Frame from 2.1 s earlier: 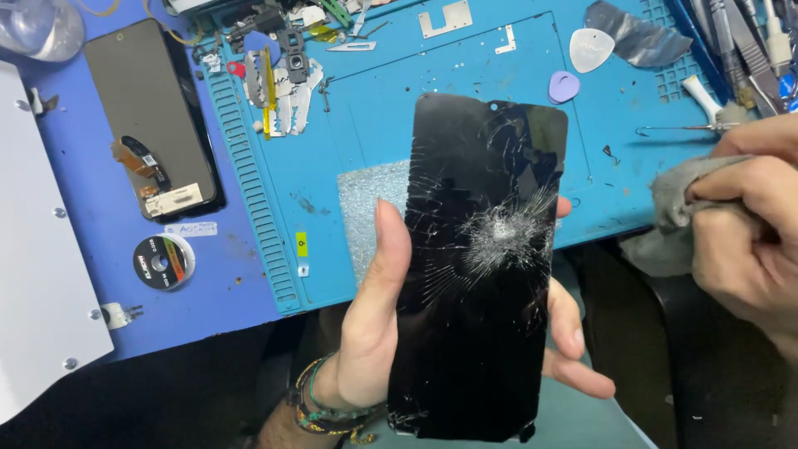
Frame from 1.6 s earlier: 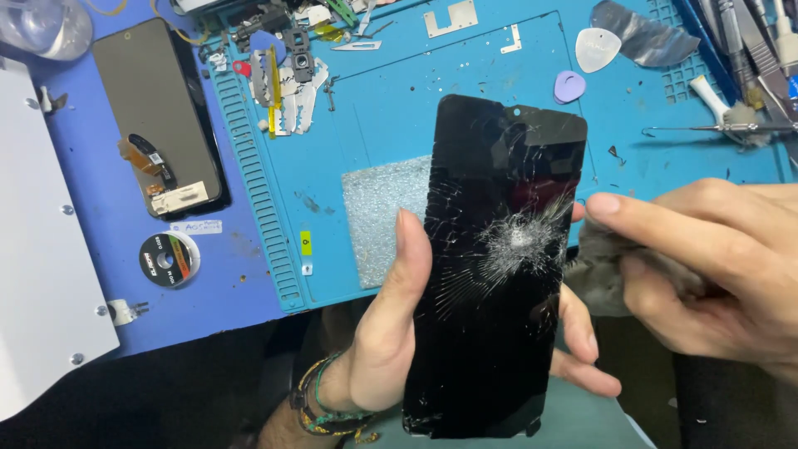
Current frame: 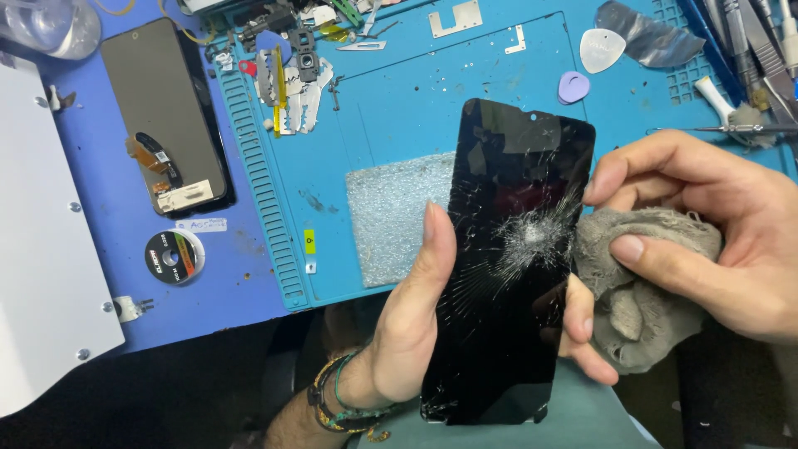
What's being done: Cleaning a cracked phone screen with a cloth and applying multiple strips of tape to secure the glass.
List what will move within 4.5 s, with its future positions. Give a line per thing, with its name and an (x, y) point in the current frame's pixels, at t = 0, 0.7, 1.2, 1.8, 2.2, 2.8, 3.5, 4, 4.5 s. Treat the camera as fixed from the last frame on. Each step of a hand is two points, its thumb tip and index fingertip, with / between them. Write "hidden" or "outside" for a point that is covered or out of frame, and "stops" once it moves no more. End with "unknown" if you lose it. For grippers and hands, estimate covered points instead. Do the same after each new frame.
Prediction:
cracked phone screen: (507, 264) (487, 259) (425, 250) (481, 389) (461, 388) (261, 371) (268, 362) (240, 366) (135, 399)
grey cleaning cloth: (642, 284) (652, 220) (672, 274) (693, 331) (580, 364) (776, 298) (756, 194) (624, 169) (644, 205)
white foam pad: (405, 215) (405, 215) (405, 215) (405, 215) (405, 215) (405, 215) (405, 215) (410, 232) (416, 232)
left hand: (424, 205)/(561, 228) (382, 202)/(443, 171) (335, 247)/(332, 200) (457, 382)/(546, 357) (468, 409)/(501, 365) (267, 380)/(299, 265) (271, 367)/(316, 258) (248, 380)/(269, 273) (136, 431)/(174, 288)
right hand: (615, 237)/(593, 198) (687, 229)/(663, 190) unknown

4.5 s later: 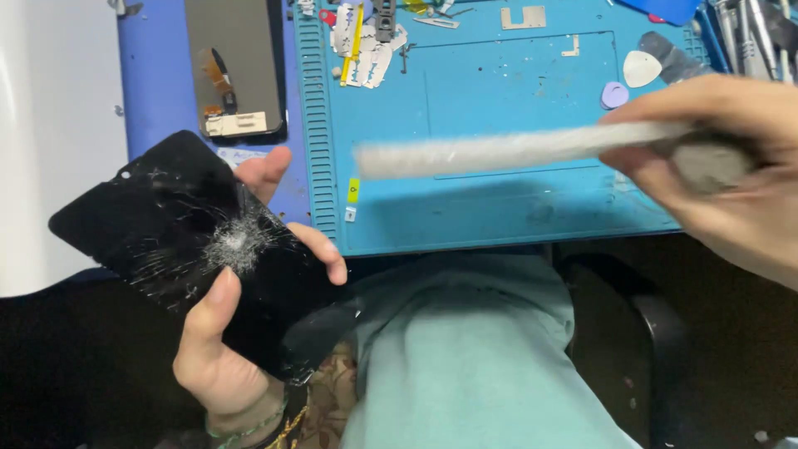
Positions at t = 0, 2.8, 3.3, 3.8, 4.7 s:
cracked phone screen: (218, 256) hidden hidden (201, 284) (208, 282)
grey cleaning cloth: (711, 162) (740, 307) outside (631, 246) outside
white foam pad: (517, 150) hidden hidden (238, 54) (247, 62)
right hand: (622, 154)/(620, 126) (656, 289)/(605, 276) outside (698, 272)/(691, 299) outside

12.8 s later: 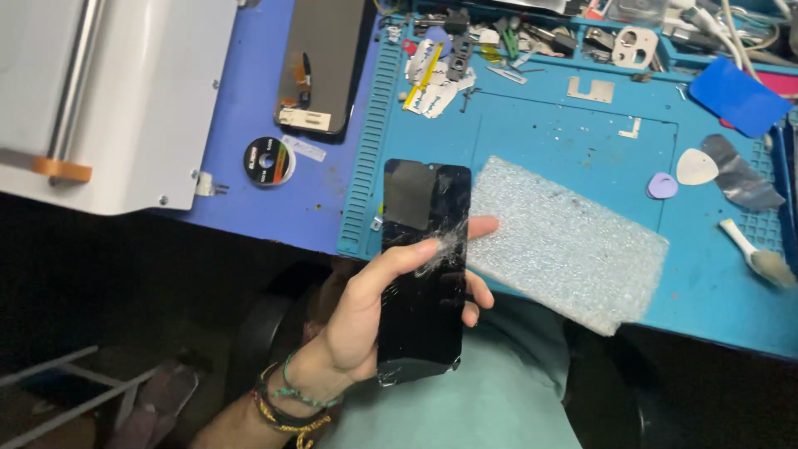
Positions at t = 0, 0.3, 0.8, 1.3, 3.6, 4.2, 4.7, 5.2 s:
cracked phone screen: (424, 272) (415, 277) (282, 302) (474, 227) (482, 220) stops
white foam pad: (564, 244) (564, 244) (490, 240) (478, 216) stops
roll of white tape: hidden hidden hidden hidden hidden (655, 360) (526, 261) (641, 255)
left hand: (428, 241)/(494, 224) (418, 251)/(483, 227) (255, 294)/(357, 237) (537, 244)/(530, 162) (503, 308)/(522, 294) (632, 390)/(656, 306) (466, 266)/(457, 259) (391, 187)/(387, 188)

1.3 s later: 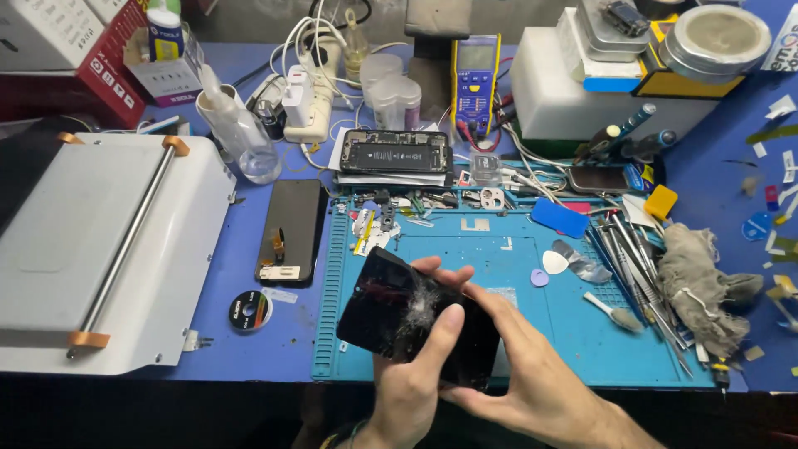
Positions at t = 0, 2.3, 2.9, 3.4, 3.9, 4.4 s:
roll of white tape: hidden hidden (571, 394) (456, 333) (539, 320) (586, 316)
left hand: (451, 311)/(436, 265) (461, 389)/(472, 373) (546, 408)/(543, 344) (417, 345)/(409, 341) (355, 303)/(352, 304) (365, 295)/(359, 298)
right hand: (448, 401)/(466, 289) outside (576, 445)/(576, 445) (450, 377)/(447, 351) (536, 379)/(495, 326) (546, 328)/(574, 326)

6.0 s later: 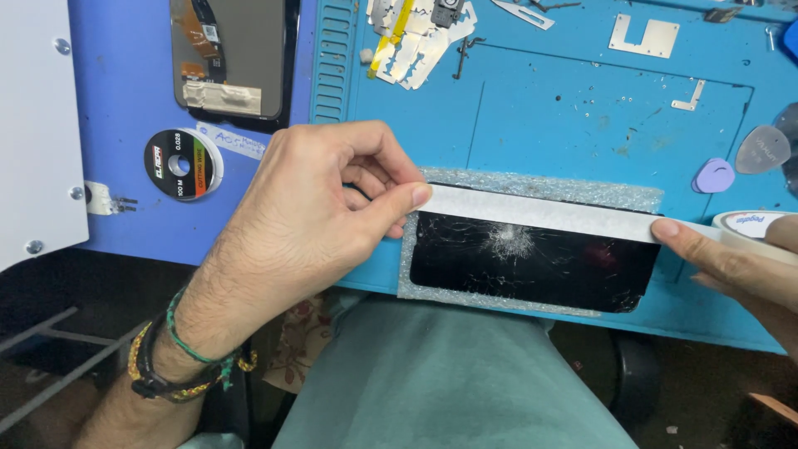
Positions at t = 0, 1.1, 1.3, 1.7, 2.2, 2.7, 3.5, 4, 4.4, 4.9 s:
roll of white tape: (758, 234) (753, 235) (753, 235) (754, 236) (755, 239) (760, 235) (769, 242) (772, 242) (785, 253) (793, 257)
left hand: (428, 193)/(413, 201) (427, 192)/(412, 202) (428, 193)/(414, 202) (424, 194)/(415, 200) (417, 192)/(415, 202) (408, 178)/(390, 167) (520, 373)/(451, 212) (639, 426)/(572, 223) (604, 409)/(557, 228) outside/(605, 251)
right hand: (687, 273)/(681, 236) (721, 273)/(656, 216) (714, 274)/(655, 219) (721, 267)/(662, 210) (706, 259)/(652, 220) (710, 271)/(649, 215) (711, 267)/(651, 206) (715, 277)/(647, 214) (712, 301)/(646, 218) (696, 304)/(654, 218)

